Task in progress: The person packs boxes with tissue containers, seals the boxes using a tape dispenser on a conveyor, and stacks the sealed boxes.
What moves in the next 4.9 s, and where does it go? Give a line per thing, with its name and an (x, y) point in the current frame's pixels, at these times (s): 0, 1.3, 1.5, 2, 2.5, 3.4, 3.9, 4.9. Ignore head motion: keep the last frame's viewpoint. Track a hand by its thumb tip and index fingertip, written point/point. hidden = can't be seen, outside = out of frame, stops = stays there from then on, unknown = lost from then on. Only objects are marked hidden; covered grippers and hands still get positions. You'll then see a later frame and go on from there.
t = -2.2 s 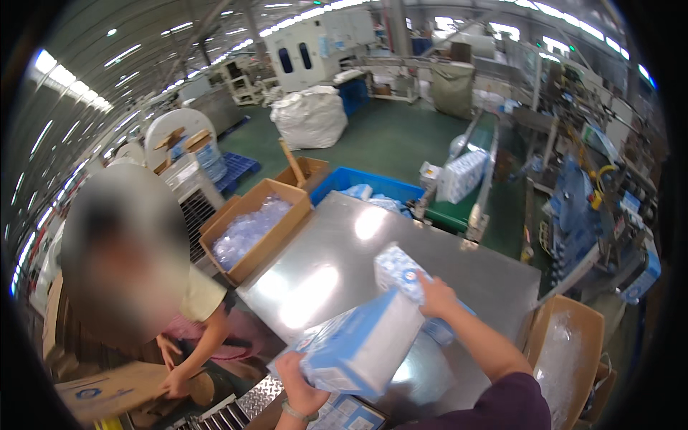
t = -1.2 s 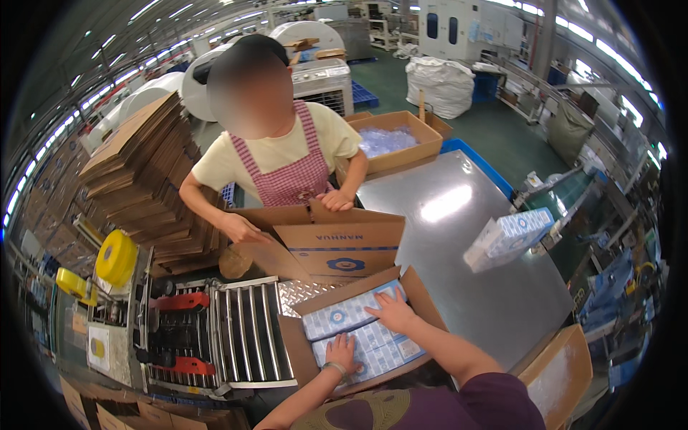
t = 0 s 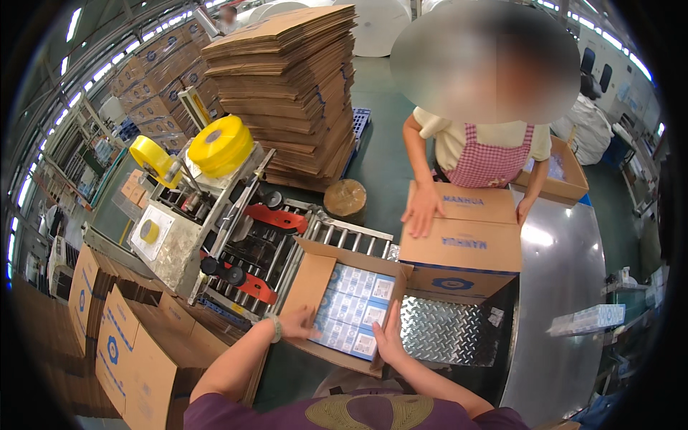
brown cardboard carton: (344, 306) (315, 272) (295, 249) (262, 243) (239, 249) (239, 249) hidden hidden
brown cardboard carton: (134, 360) (134, 360) (134, 360) (134, 360) (124, 363) (383, 393) (448, 345) (480, 341)
left hand: (317, 333)/(312, 308) (324, 286)/(320, 263) (310, 262)/(304, 243) (259, 299)/(249, 281) (163, 382)/(157, 370) (194, 394)/(211, 384) (428, 313)/(419, 283) (422, 390)/(450, 358)
right hand: (372, 327)/(395, 304) (361, 300)/(363, 297) (356, 264)/(363, 261) (318, 238)/(325, 241) (335, 318)/(335, 319) (486, 381)/(495, 374) (487, 371)/(496, 356) (487, 392)/(479, 386)

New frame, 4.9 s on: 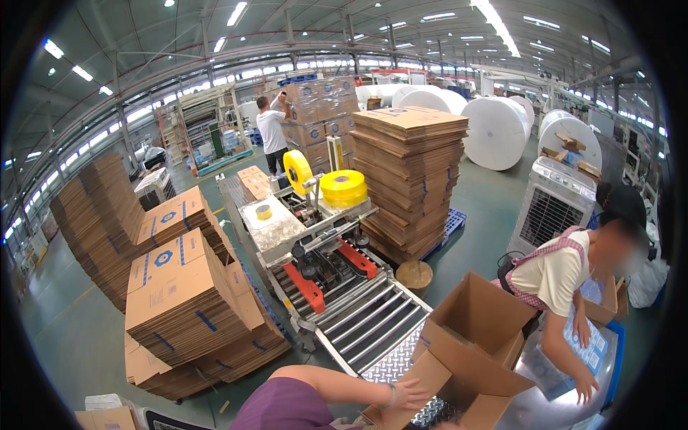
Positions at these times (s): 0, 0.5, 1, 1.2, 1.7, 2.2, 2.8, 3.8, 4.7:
brown cardboard carton: (451, 389) (452, 391) (387, 365) (398, 362) (451, 399) (452, 392) (452, 405) stops
blue and white tissue pack: hidden hidden hidden hidden hidden hidden hidden (564, 393) (411, 422)
left hand: (385, 420)/(423, 405) (420, 423)/(449, 403) (344, 321)/(351, 335) (362, 324)/(364, 338) (422, 385)/(425, 360) (384, 358)/(374, 350) (508, 415)/(530, 400) (497, 395)/(511, 366) outside/(385, 423)
right hand: outside/(432, 428) (461, 418)/(469, 396) (446, 412)/(442, 414) (433, 394)/(431, 390) (409, 412)/(420, 404) outside/(502, 421) (538, 429)/(558, 413) unknown

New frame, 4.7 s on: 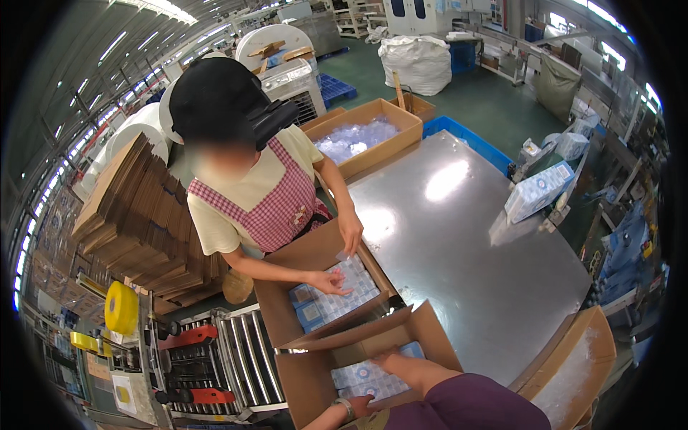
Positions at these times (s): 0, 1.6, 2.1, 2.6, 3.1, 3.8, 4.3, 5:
blue and white tissue pack: (378, 387) (387, 372) stops
clear plastic hook packet: hidden hidden hidden hidden hidden (554, 392) (461, 402) (382, 364)
left hand: (379, 410)/(372, 397) (368, 385)/(366, 367) (372, 388)/(371, 376) (361, 387)/(359, 373) (361, 389)/(361, 375) (363, 390)/(366, 380) (444, 398)/(454, 376) (383, 368)/(384, 367)
right hand: (386, 364)/(364, 358) (527, 400)/(528, 405) (538, 401)/(539, 403) (527, 389)/(527, 388) (542, 397)/(543, 399) (546, 386)/(547, 385) (455, 391)/(455, 388) (449, 353)/(452, 335)

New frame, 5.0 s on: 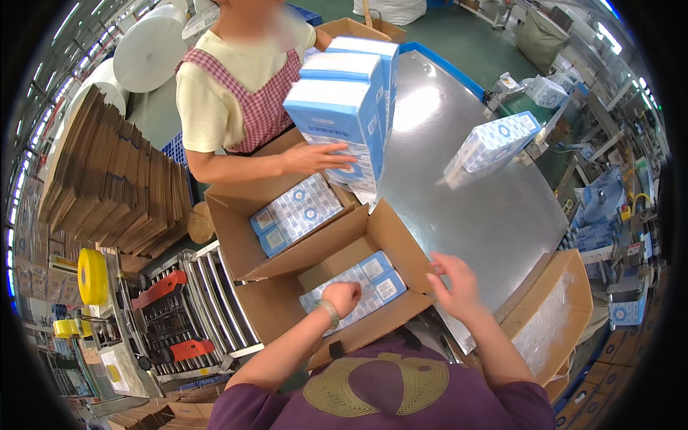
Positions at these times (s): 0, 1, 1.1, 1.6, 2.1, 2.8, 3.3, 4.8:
blue and white tissue pack: (492, 147) (483, 154) (481, 152) (473, 159) (471, 175) (331, 216) (359, 309) (362, 288)
blue and white tissue pack: (545, 91) (545, 91) (545, 91) (545, 91) (498, 126) (465, 189) (317, 278) (332, 264)
left hand: (356, 296)/(356, 295) (363, 328)/(377, 319) (363, 328)/(378, 320) (404, 245)/(407, 227) (440, 206)/(456, 180) (333, 290)/(313, 253) (366, 325)/(353, 294) (329, 279)/(323, 253)
right hand: (429, 278)/(433, 257) (515, 156)/(500, 129) (510, 148)/(494, 124) (439, 191)/(447, 163) (477, 147)/(479, 112) (485, 188)/(468, 188) (356, 273)/(318, 266) (412, 292)/(409, 277)

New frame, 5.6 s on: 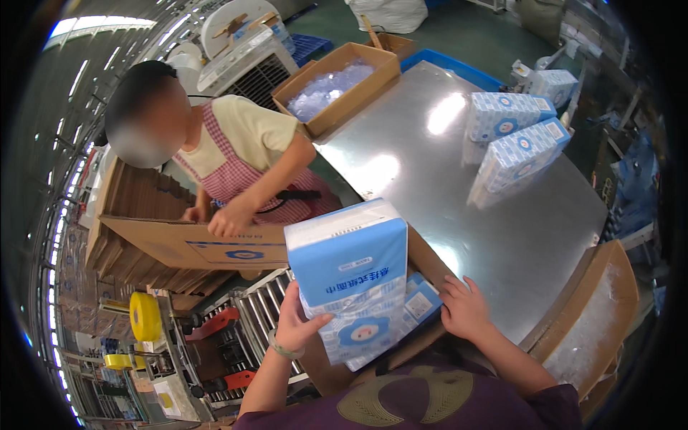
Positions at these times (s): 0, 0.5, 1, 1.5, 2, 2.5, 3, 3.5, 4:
blue and white tissue pack: (349, 282) (372, 292) (395, 270) hidden hidden hidden hidden hidden hidden
blue and white tissue pack: (521, 158) (521, 158) (524, 161) (459, 204) (454, 193) (375, 281) (365, 318) (374, 316) (367, 318)
blue and white tissue pack: (511, 115) (511, 115) (511, 115) (512, 123) (528, 186) (514, 234) (439, 266) (348, 295) (339, 300)
left hand: (330, 317)/(313, 277) (377, 301)/(385, 273) (417, 265)/(415, 244) (466, 221)/(465, 177) (446, 226)/(429, 200) (372, 331)/(353, 298) (378, 328)/(361, 302) (385, 331)/(363, 308) (325, 354)/(318, 356)
right hand: (446, 307)/(442, 297) (445, 321)/(444, 307) (505, 175)/(494, 141) (536, 145)/(544, 115) (534, 238)/(548, 189) (538, 225)/(523, 215) (488, 244)/(461, 238) (375, 302)/(360, 291) (428, 279)/(426, 267)

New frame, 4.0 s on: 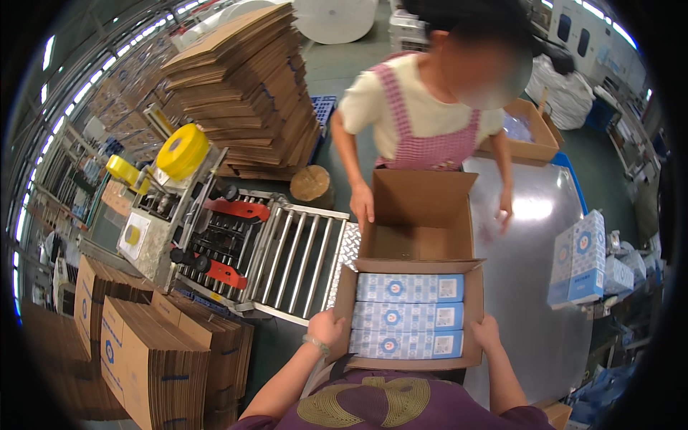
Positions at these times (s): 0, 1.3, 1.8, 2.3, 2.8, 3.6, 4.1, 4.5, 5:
brown cardboard carton: (406, 315) (265, 284) (256, 255) (212, 230) (182, 244) (182, 244) hidden hidden hidden
brown cardboard carton: (124, 360) (124, 360) (124, 360) (124, 360) (124, 360) (122, 375) (111, 378) (235, 355) (370, 319)
left hand: (344, 319)/(334, 315) (274, 281)/(267, 274) (281, 281)/(272, 258) (242, 246)/(233, 230) (172, 347)/(164, 336) (145, 378)/(143, 375) (97, 394)/(91, 394) unknown
right hand: (472, 322)/(474, 313) (308, 312)/(338, 286) (317, 271)/(337, 268) (271, 233)/(288, 225) (316, 271)/(318, 274) (373, 297)/(372, 297) (403, 326)/(400, 325) (371, 365)/(396, 328) (423, 345)/(436, 326)

